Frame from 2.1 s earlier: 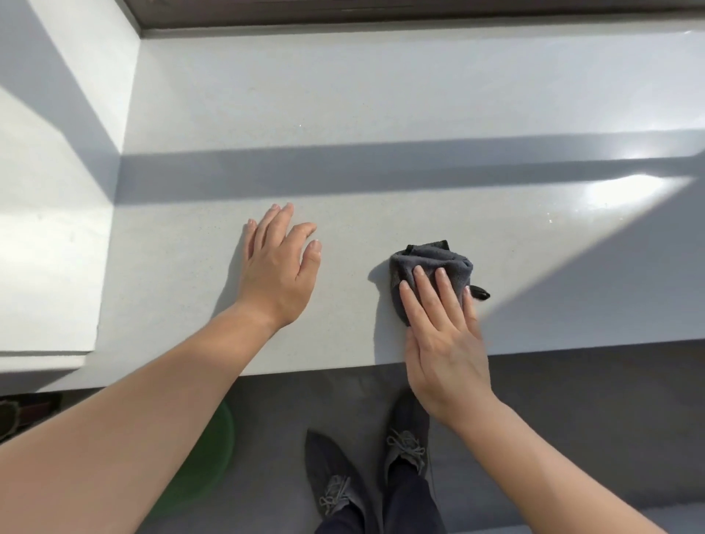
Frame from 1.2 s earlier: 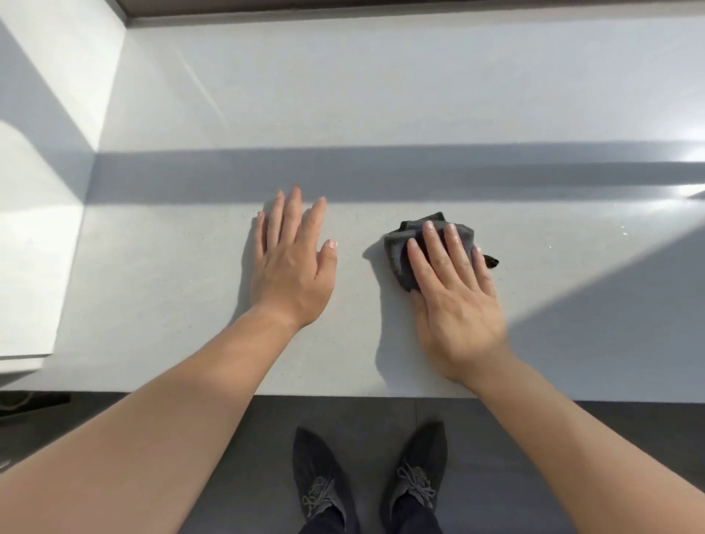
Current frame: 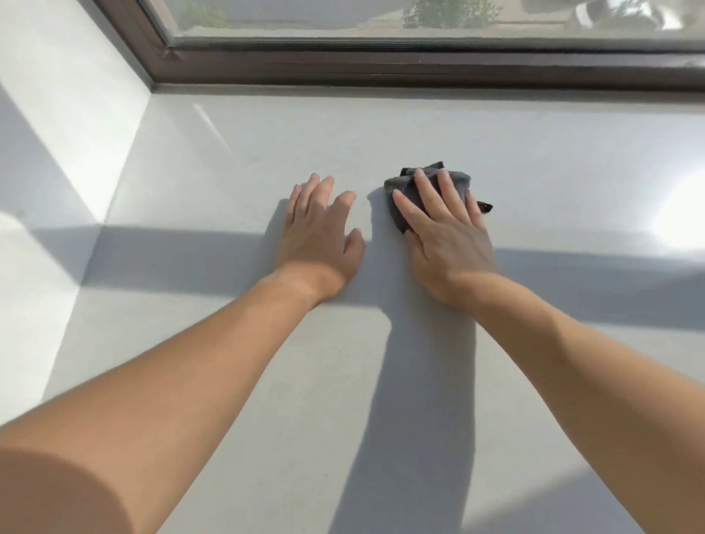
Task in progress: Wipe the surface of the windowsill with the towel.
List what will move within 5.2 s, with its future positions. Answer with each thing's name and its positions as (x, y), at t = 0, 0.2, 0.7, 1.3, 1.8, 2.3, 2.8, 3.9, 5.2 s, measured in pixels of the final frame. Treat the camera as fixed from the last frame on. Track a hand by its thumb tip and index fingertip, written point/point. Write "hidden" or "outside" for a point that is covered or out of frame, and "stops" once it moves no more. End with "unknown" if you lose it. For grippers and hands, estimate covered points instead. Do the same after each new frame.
dark gray folded towel: (427, 198) (506, 146) (462, 93) (481, 94) (465, 115) (478, 122) (535, 133) (491, 275) (518, 431)
left hand: (350, 227)/(348, 191) (349, 220)/(344, 168) (354, 211)/(344, 159) (347, 213)/(341, 159) (395, 226)/(386, 187) (401, 226)/(382, 183) (398, 229)/(380, 184) (400, 283)/(394, 263) (435, 345)/(426, 302)
right hand: (414, 231)/(398, 191) (480, 165)/(484, 130) (429, 114)/(432, 80) (455, 117)/(452, 83) (456, 146)/(438, 113) (474, 153)/(454, 118) (516, 161)/(504, 125) (476, 318)/(462, 270) (510, 491)/(495, 424)

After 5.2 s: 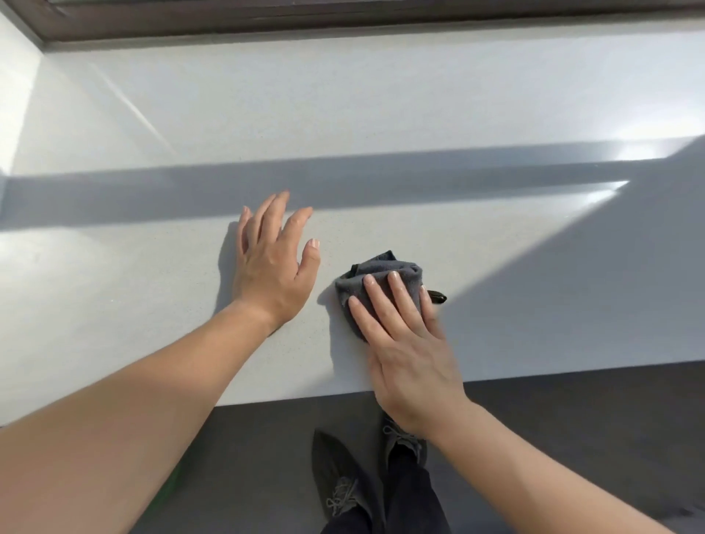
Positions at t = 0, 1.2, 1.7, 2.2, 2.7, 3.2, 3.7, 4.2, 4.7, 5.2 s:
dark gray folded towel: (380, 295) (527, 241) (511, 209) (464, 178) (453, 141) (428, 95) (457, 55) (449, 33) (524, 28) (535, 30)
left hand: (309, 240)/(305, 213) (387, 239)/(378, 206) (396, 227)/(385, 196) (390, 182)/(377, 168) (394, 164)/(370, 133) (396, 165)/(367, 136) (402, 158)/(367, 142) (408, 147)/(377, 128) (395, 147)/(368, 122) (450, 165)/(423, 136)
right hand: (378, 340)/(362, 292) (506, 274)/(505, 231) (485, 243)/(484, 201) (448, 211)/(441, 172) (442, 177)/(429, 141) (425, 129)/(406, 96) (452, 81)/(437, 53) (444, 59)/(428, 29) (503, 50)/(498, 21) (514, 55)/(509, 24)

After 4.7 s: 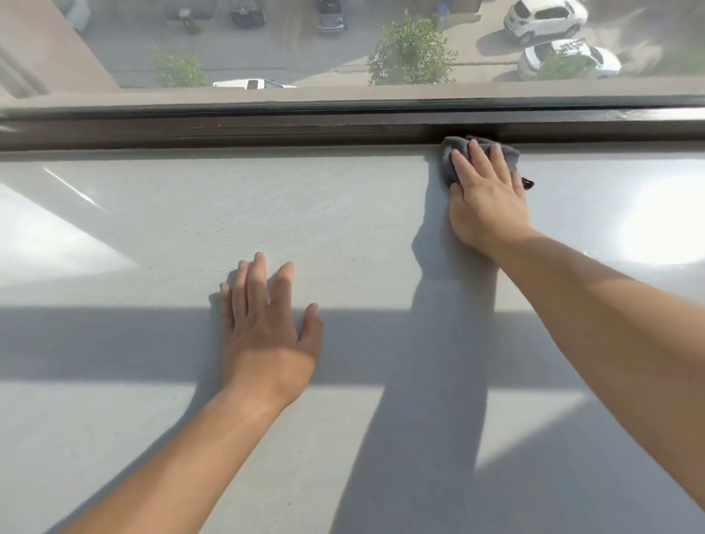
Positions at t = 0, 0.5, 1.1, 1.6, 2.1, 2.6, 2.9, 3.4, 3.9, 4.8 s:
dark gray folded towel: (480, 164) (493, 167) (446, 237) (459, 273) (472, 297) (491, 337) (457, 405) (514, 458) (633, 447) (624, 278)
left hand: (308, 303)/(286, 267) (371, 331)/(350, 285) (369, 326)/(347, 280) (364, 321)/(343, 279) (345, 342)/(333, 299) (359, 390)/(349, 334) (346, 393)/(344, 338) (350, 403)/(344, 347) (421, 415)/(405, 364) (462, 351)/(429, 305)
right hand: (457, 185)/(453, 152) (469, 191)/(466, 156) (438, 272)/(420, 235) (461, 309)/(440, 270) (464, 334)/(449, 293) (468, 378)/(463, 326) (458, 463)/(436, 404) (504, 518)/(490, 451) (613, 497)/(599, 430) (598, 312)/(581, 266)

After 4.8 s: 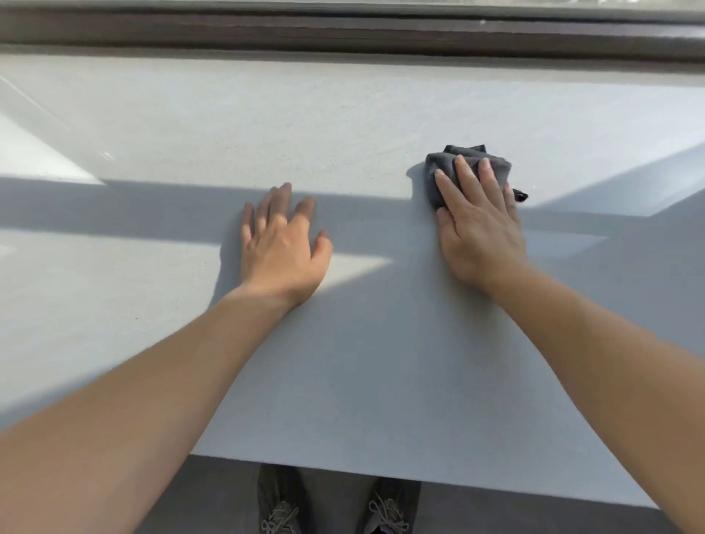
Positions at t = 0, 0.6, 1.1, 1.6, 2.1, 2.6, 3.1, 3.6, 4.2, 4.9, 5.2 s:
dark gray folded towel: (467, 179) (464, 134) (441, 115) (391, 79) (451, 85) (496, 103) (558, 111) (557, 133) (497, 213) (543, 284) (581, 312)
left hand: (319, 231)/(305, 198) (345, 214)/(333, 176) (344, 211)/(329, 183) (360, 168)/(346, 131) (362, 166)/(348, 132) (381, 183)/(386, 164) (423, 226)/(410, 192) (426, 222)/(407, 188) (422, 222)/(404, 184) (428, 315)/(417, 264) (424, 311)/(418, 266)
right hand: (442, 208)/(440, 171) (430, 162)/(437, 127) (417, 145)/(418, 109) (377, 106)/(371, 75) (434, 115)/(428, 82) (494, 133)/(481, 100) (539, 141)/(533, 106) (530, 165)/(531, 125) (497, 254)/(480, 215) (518, 328)/(517, 278) (557, 356)/(555, 305)

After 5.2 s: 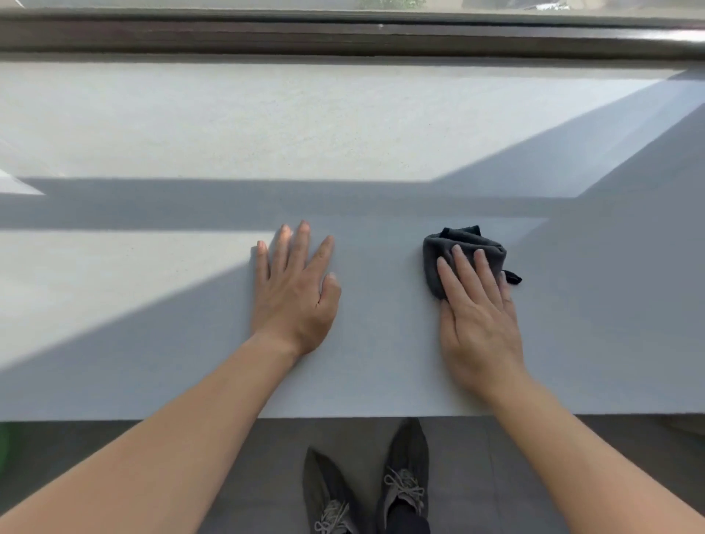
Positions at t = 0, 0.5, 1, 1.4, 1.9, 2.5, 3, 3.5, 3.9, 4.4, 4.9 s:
dark gray folded towel: (464, 263) (474, 313) (508, 318) (484, 202) (448, 173) (495, 113) (492, 77) (487, 70) (517, 69) (550, 77) (537, 107)
left hand: (327, 273)/(326, 236) (329, 277)/(324, 238) (365, 270)/(348, 221) (392, 195)/(373, 159) (400, 195)/(379, 165) (401, 194)/(380, 164) (420, 172)/(393, 158) (438, 167)/(412, 144) (437, 165)/(408, 143) (441, 162)/(410, 142) (494, 170)/(466, 148)
right hand: (447, 304)/(444, 261) (457, 357)/(453, 306) (495, 364)/(486, 315) (469, 236)/(465, 196) (444, 212)/(427, 179) (486, 142)/(476, 112) (475, 100)/(471, 73) (480, 93)/(471, 66) (507, 93)/(498, 69) (527, 102)/(525, 75) (523, 140)/(513, 106)

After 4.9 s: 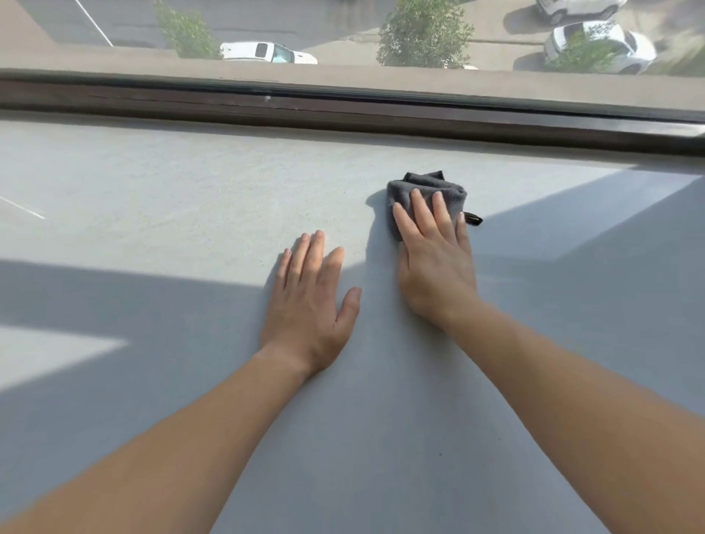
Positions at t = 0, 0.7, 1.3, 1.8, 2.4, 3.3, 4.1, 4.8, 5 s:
dark gray folded towel: (426, 206) (480, 245) (401, 376) (419, 449) (525, 519) (583, 367) (558, 208) (506, 178) (581, 167)
left hand: (351, 286)/(337, 247) (349, 287)/(334, 247) (343, 332)/(334, 280) (323, 418)/(310, 349) (324, 407)/(311, 351) (411, 333)/(402, 293) (429, 287)/(410, 240) stops
right hand: (408, 242)/(402, 201) (460, 279)/(458, 235) (394, 433)/(379, 380) (420, 514)/(403, 452) outside/(498, 505) (540, 402)/(550, 349) (540, 238)/(538, 198) (509, 209)/(491, 176) (567, 196)/(563, 160)

